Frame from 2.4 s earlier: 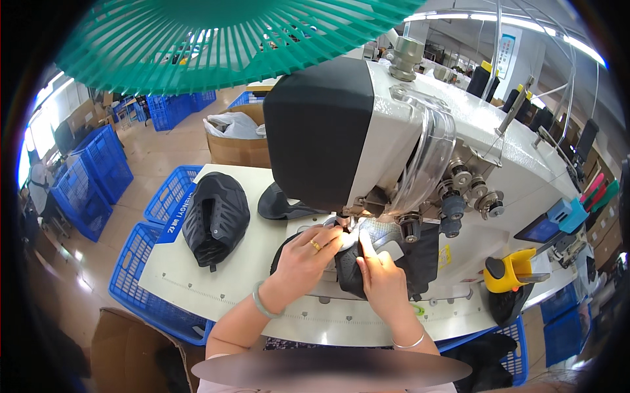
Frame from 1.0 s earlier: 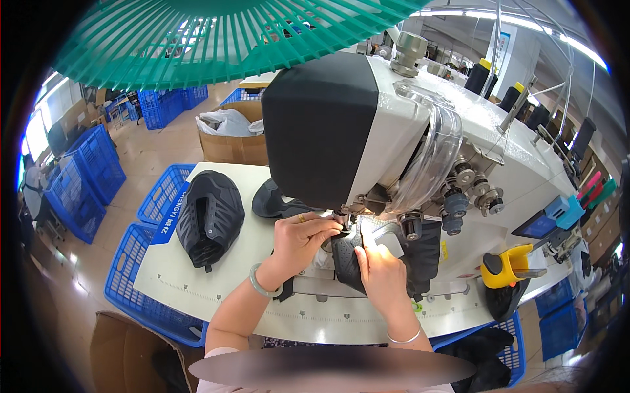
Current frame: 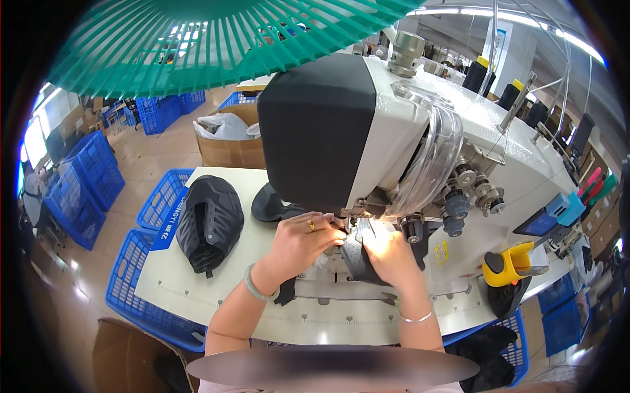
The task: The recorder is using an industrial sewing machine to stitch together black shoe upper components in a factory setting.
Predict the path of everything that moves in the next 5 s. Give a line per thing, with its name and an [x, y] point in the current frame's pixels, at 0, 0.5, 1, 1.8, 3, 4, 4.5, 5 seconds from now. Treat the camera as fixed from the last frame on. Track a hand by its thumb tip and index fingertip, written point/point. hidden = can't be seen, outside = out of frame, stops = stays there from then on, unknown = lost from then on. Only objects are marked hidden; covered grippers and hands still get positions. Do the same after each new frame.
black shoe upper with toe strip: [374, 253] [373, 251] [364, 243] [359, 236] [269, 215] [333, 318] [332, 321] [329, 322]
left hand: [338, 242]/[340, 234] [338, 245]/[340, 237] [335, 262]/[342, 238] [345, 268]/[346, 237] [265, 207]/[255, 193] [345, 279]/[352, 286] [339, 278]/[350, 284] [338, 283]/[345, 288]
right hand: [367, 243]/[365, 234] [358, 238]/[362, 230] [363, 262]/[362, 238] [373, 243]/[364, 229] [350, 261]/[341, 239] [363, 267]/[360, 290] [359, 269]/[354, 291] [352, 274]/[352, 292]

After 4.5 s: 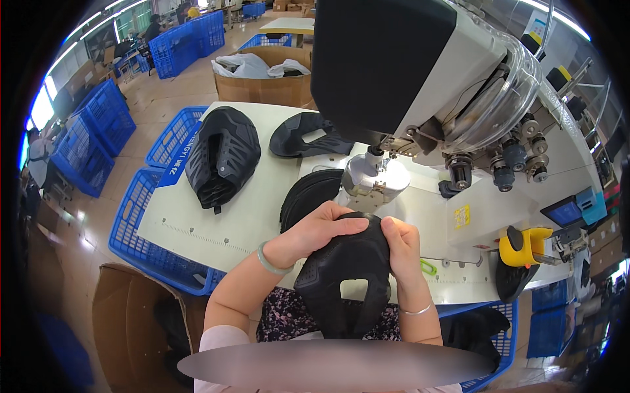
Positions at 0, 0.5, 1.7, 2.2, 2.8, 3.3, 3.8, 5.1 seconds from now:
black shoe upper with toe strip: [346, 270] [344, 271] [229, 155] stops
black shoe upper: [513, 281] [513, 281] [513, 281] [507, 283] [506, 295] [399, 256] [386, 210] [392, 211]
curved black strip: hidden hidden hidden hidden hidden [312, 211] [309, 233] [312, 220]
left hand: [364, 222]/[372, 232] [360, 228]/[366, 235] [221, 118]/[211, 108] [239, 139]/[240, 120] [293, 192]/[299, 173] [325, 205]/[332, 174] [348, 227]/[366, 182] [360, 206]/[373, 189]
right hand: [385, 216]/[374, 240] [375, 221]/[372, 241] [470, 269]/[464, 269] [518, 271]/[528, 274] [526, 301]/[528, 296] [426, 275]/[414, 255] [395, 226]/[389, 213] [413, 224]/[396, 203]

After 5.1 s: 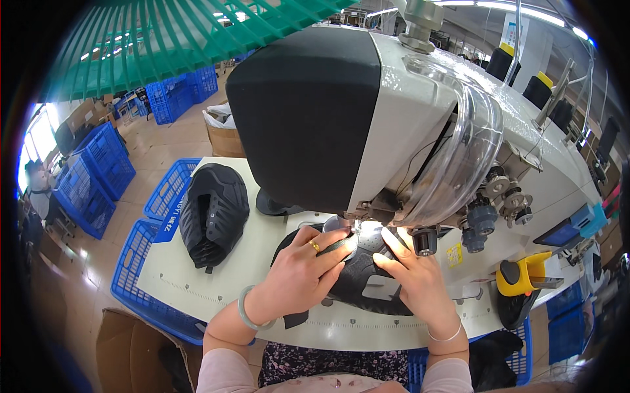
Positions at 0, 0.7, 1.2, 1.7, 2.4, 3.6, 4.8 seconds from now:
black shoe upper: [366, 273] [373, 264] [363, 268] [366, 265] [379, 251] [389, 261] [385, 252]
curved black strip: [292, 283] [304, 282] [301, 282] [295, 280] [308, 277] [314, 279] [357, 281]
left hand: [339, 266]/[350, 248] [342, 267]/[356, 249] [333, 255]/[346, 238] [333, 267]/[348, 251] [334, 261]/[351, 241] [325, 270]/[347, 241] [322, 274]/[351, 249]
right hand: [399, 274]/[378, 258] [405, 269]/[382, 252] [400, 270]/[371, 252] [398, 269]/[372, 252] [397, 268]/[383, 247] [357, 273]/[363, 244] [372, 275]/[374, 240]

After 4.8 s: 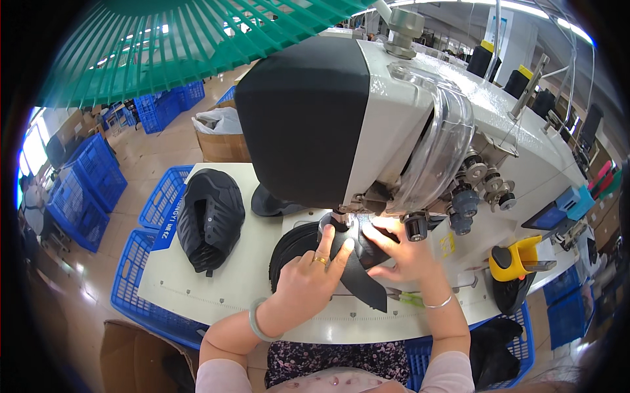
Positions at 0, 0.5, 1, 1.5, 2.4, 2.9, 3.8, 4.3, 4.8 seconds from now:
black shoe upper: [379, 244] [380, 240] [378, 242] [377, 239] [377, 238] [378, 237] [381, 235] [384, 235] [389, 235]
curved black strip: [354, 274] [356, 267] [356, 270] [361, 265] [362, 258] [364, 258] [363, 257] [362, 255] [357, 248]
left hand: [320, 269]/[347, 244] [327, 262]/[345, 240] [331, 266]/[343, 245] [330, 264]/[346, 244] [333, 253]/[345, 239] [330, 256]/[349, 237] [334, 258]/[345, 240] [333, 255]/[345, 234] [340, 233]/[338, 223]
right hand: [368, 268]/[368, 234] [375, 265]/[367, 251] [364, 275]/[359, 256] [364, 269]/[361, 254] [368, 263]/[359, 250] [367, 258]/[360, 245] [371, 261]/[360, 244] [368, 263]/[361, 242] [367, 263]/[356, 241]

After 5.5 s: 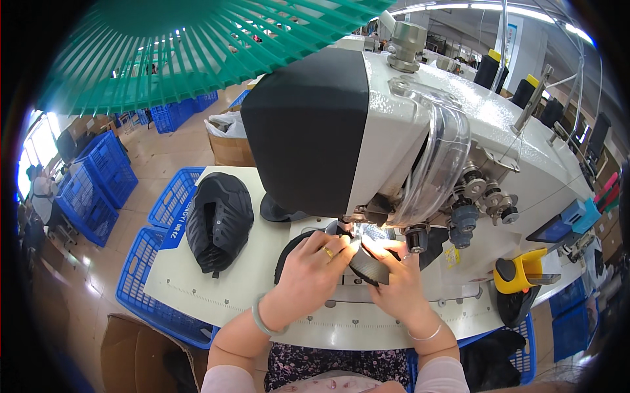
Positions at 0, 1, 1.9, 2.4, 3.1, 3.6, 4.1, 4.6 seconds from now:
left hand: [338, 267]/[352, 251] [340, 260]/[346, 249] [338, 267]/[353, 245] [347, 243]/[350, 234] [341, 263]/[355, 250] [337, 261]/[354, 247] [340, 257]/[348, 246] [343, 261]/[350, 249]
right hand: [372, 278]/[364, 252] [363, 273]/[357, 256] [368, 273]/[364, 256] [357, 264]/[359, 252] [372, 276]/[360, 257] [370, 274]/[360, 256] [360, 269]/[359, 253] [363, 277]/[360, 261]

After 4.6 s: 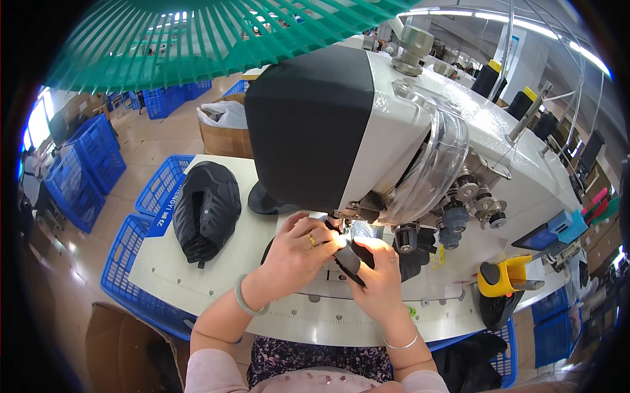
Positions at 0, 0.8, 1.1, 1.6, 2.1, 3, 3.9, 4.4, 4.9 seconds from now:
left hand: [330, 256]/[337, 245] [333, 239]/[338, 232] [328, 252]/[336, 244] [322, 256]/[337, 244] [327, 245]/[337, 235] [323, 251]/[340, 238] [325, 258]/[336, 240] stops
right hand: [349, 273]/[346, 257] [341, 259]/[344, 249] [344, 270]/[346, 255] [357, 274]/[354, 258] [342, 260]/[346, 249] [349, 269]/[349, 255] [345, 273]/[348, 256] [339, 277]/[347, 255] [354, 265]/[352, 254]

